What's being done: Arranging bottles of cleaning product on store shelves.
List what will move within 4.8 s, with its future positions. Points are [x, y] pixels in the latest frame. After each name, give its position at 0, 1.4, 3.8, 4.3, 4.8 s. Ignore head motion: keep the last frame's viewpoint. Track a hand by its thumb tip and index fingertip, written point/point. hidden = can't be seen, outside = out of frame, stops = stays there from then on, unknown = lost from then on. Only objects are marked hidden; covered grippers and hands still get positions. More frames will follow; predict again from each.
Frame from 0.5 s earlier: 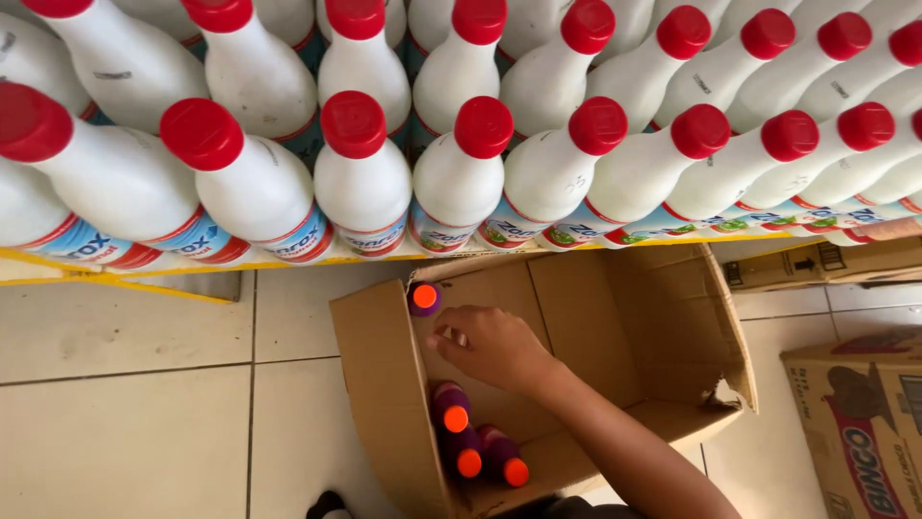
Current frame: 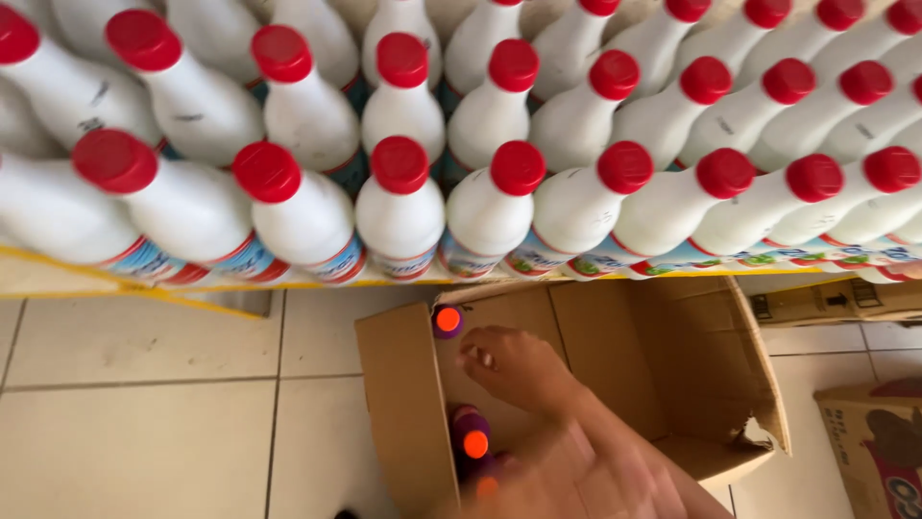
purple bottle with orange cap: [471, 432] [508, 357] hidden hidden hidden
purple bottle with orange cap: [448, 321] [448, 321] hidden hidden outside
left hand: outside/[616, 468] [488, 401]/[518, 333] [469, 387]/[459, 354] unknown
right hand: [464, 361]/[466, 354] [542, 342]/[545, 306] [445, 338]/[441, 290] unknown

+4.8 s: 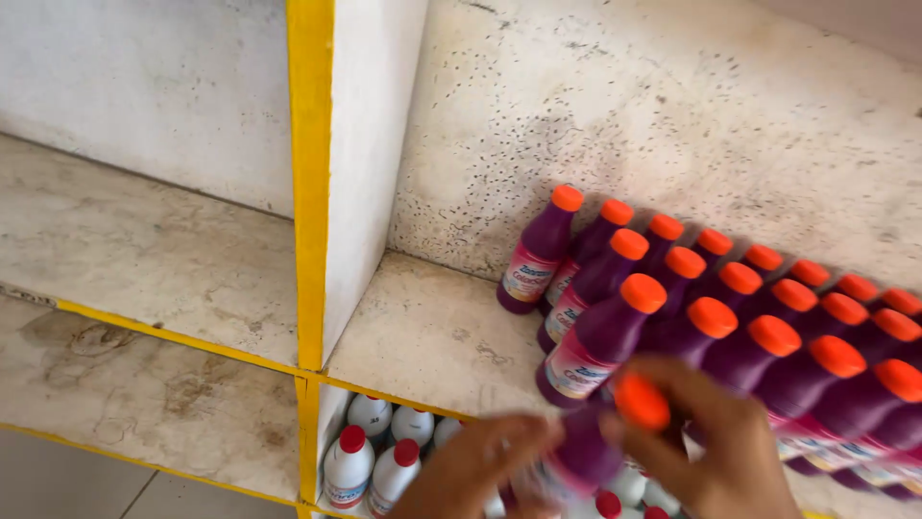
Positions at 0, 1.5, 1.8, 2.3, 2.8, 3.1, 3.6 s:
purple bottle with orange cap: [583, 450] [557, 292] [551, 294] [520, 289] [505, 285] [495, 283] [481, 281]
left hand: [549, 505]/[545, 413] [549, 353]/[526, 311] [552, 354]/[526, 310] [537, 363]/[506, 320] outside outside outside
right hand: [608, 411]/[627, 364] [580, 230]/[611, 226] [572, 225]/[602, 227] [740, 367]/[743, 373] outside outside outside

